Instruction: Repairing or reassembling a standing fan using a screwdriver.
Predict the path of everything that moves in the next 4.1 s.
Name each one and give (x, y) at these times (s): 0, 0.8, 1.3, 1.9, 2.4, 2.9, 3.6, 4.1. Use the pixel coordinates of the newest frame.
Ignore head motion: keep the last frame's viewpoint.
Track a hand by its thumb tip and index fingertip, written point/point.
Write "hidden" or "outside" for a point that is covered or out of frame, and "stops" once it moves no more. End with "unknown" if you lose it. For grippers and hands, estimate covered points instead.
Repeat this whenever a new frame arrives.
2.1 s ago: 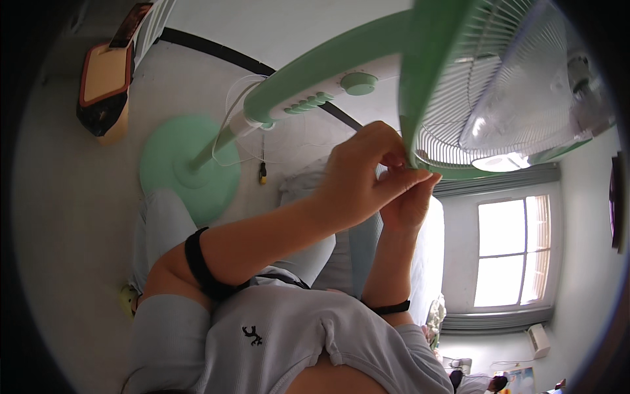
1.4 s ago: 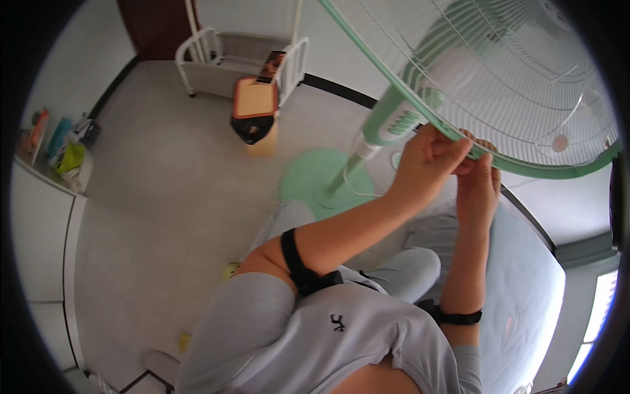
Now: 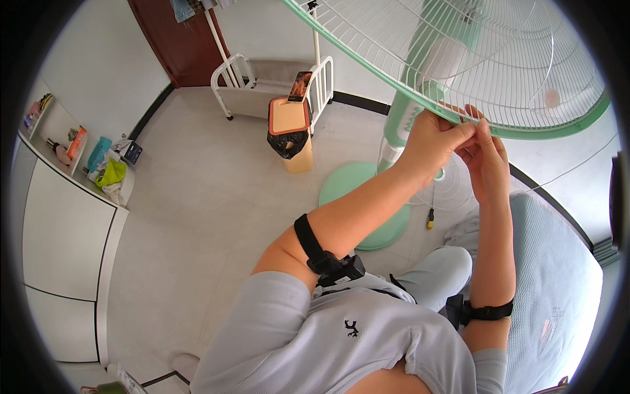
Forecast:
black and yellow screwdriver: (431, 212) (431, 212) (419, 208) (421, 232) (442, 220) (482, 224) (437, 189) (436, 184)
green plastic fan guard ring: (463, 120) (396, 52) (482, 110) (443, 119) (408, 113) (437, 103) (457, 124) (453, 118)
left hand: (472, 124)/(470, 121) (384, 107)/(376, 86) (415, 116)/(400, 97) (413, 128)/(397, 105) (392, 108)/(398, 99) (444, 109)/(446, 103) (463, 128)/(461, 121) (429, 109)/(432, 91)
right hand: (483, 119)/(466, 110) (431, 232)/(435, 229) (421, 221)/(421, 224) (412, 247)/(410, 241) (440, 219)/(445, 214) (497, 197)/(493, 203) (474, 137)/(465, 125) (474, 132)/(470, 118)

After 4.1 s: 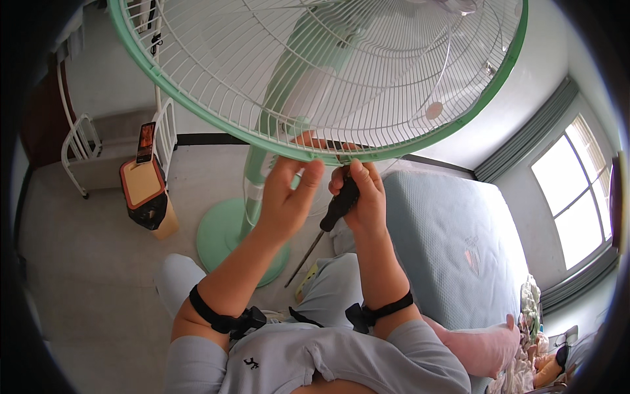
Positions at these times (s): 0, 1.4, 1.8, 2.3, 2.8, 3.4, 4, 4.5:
black and yellow screwdriver: (330, 221) (271, 219) (213, 238) (194, 217) (198, 193) (191, 183) (197, 192) (219, 170)
green plastic fan guard ring: (335, 158) (348, 153) (387, 128) (387, 130) (400, 145) (400, 151) (394, 148) (368, 163)
left hand: (315, 161)/(309, 137) (266, 240)/(265, 212) (204, 286)/(210, 222) (146, 260)/(194, 207) (144, 222)/(196, 180) (141, 204)/(210, 182) (164, 201)/(185, 159) (164, 198)/(165, 156)
right hand: (357, 163)/(347, 147) (369, 160)/(359, 142) (395, 168)/(380, 154) (386, 163)/(375, 146) (387, 167)/(377, 143) (387, 165)/(379, 142) (387, 167)/(379, 147) (381, 168)/(374, 149)

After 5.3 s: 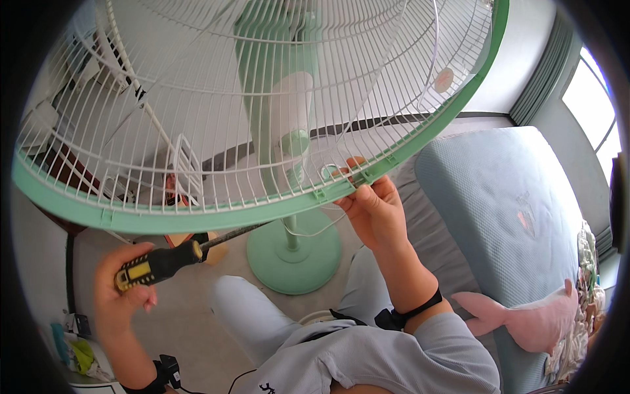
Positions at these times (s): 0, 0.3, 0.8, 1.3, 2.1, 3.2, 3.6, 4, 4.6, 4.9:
black and yellow screwdriver: (187, 254) (181, 266) (178, 267) (177, 264) (178, 268) (183, 275) (182, 285) (186, 284) (172, 288) (181, 278)
green plastic fan guard ring: (340, 188) (341, 194) (335, 194) (332, 194) (336, 195) (337, 194) (341, 197) (343, 199) (342, 202) (338, 201)
left hand: (140, 290)/(145, 253) (153, 296)/(140, 267) (155, 289)/(146, 256) (163, 283)/(151, 253) (171, 277)/(152, 245) (176, 290)/(157, 258) (172, 292)/(151, 264) (165, 296)/(159, 272) (167, 296)/(145, 267) (178, 291)/(160, 259)
right hand: (362, 188)/(353, 161) (361, 197)/(353, 164) (352, 198)/(350, 167) (348, 199)/(346, 166) (356, 202)/(346, 171) (356, 204)/(343, 180) (359, 206)/(345, 178) (360, 206)/(346, 187) (349, 214)/(345, 193) (350, 209)/(342, 187)

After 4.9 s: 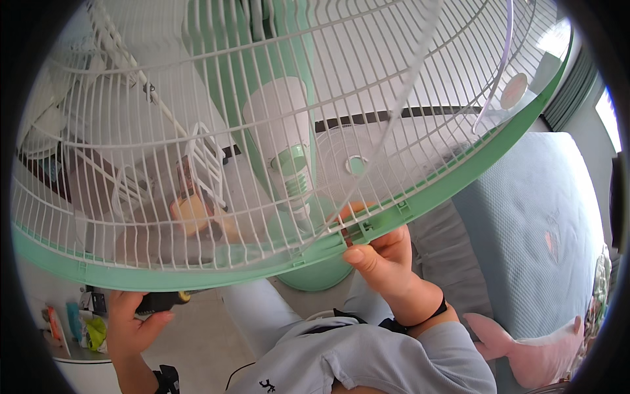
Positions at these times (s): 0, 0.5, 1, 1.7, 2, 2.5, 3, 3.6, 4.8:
black and yellow screwdriver: (171, 299) (173, 297) (172, 287) (170, 291) (175, 291) (179, 292) (173, 283) (189, 274) (178, 268)
green plastic fan guard ring: (331, 244) (338, 243) (332, 232) (332, 231) (332, 230) (335, 232) (332, 232) (347, 223) hidden
left hand: (169, 311)/(151, 282) (162, 314)/(146, 281) (162, 305)/(144, 281) (165, 307)/(149, 279) (172, 311)/(156, 279) (180, 314)/(167, 277) (165, 297)/(153, 266) (180, 306)/(169, 282) (183, 288)/(175, 270)
right hand: (345, 255)/(336, 228) (356, 250)/(343, 232) (349, 240)/(333, 209) (350, 237)/(334, 208) (350, 238)/(334, 206) (354, 238)/(336, 203) (351, 237)/(334, 202) (345, 240)/(330, 206) unknown

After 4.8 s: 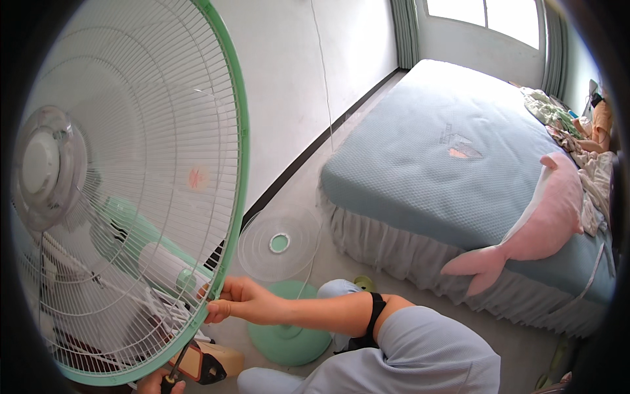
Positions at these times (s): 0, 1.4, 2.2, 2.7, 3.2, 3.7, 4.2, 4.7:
black and yellow screwdriver: (171, 376) (189, 350) (171, 373) (180, 367) (207, 383) (185, 371) (188, 358) (182, 371)
green plastic fan guard ring: hidden (212, 295) (213, 307) (212, 307) (213, 309) (215, 312) (212, 313) (215, 333)
left hand: (180, 387)/(171, 379) (178, 383)/(177, 373) (175, 373)/(170, 366) (182, 371)/(175, 362) (206, 389)/(202, 386) (200, 369)/(197, 348) (197, 340)/(198, 323) (194, 360)/(191, 338)

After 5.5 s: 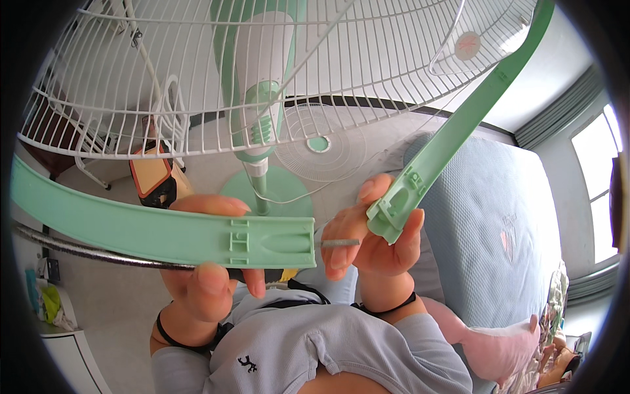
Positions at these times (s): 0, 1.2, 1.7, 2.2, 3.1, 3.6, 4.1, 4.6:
black and yellow screwdriver: (177, 266) (122, 284) (114, 336) (109, 363) hidden hidden hidden hidden
green plastic fan guard ring: (299, 242) (277, 230) (238, 267) (189, 316) (84, 349) hidden hidden hidden
left hand: (205, 272)/(221, 199) (219, 269)/(212, 212) (185, 335)/(160, 246) (160, 356)/(138, 292) (99, 375)/(80, 360) unknown
right hand: (437, 217)/(366, 185) (366, 227)/(304, 192) (344, 268)/(291, 210) (258, 307)/(208, 262) (70, 317)/(69, 301) unknown

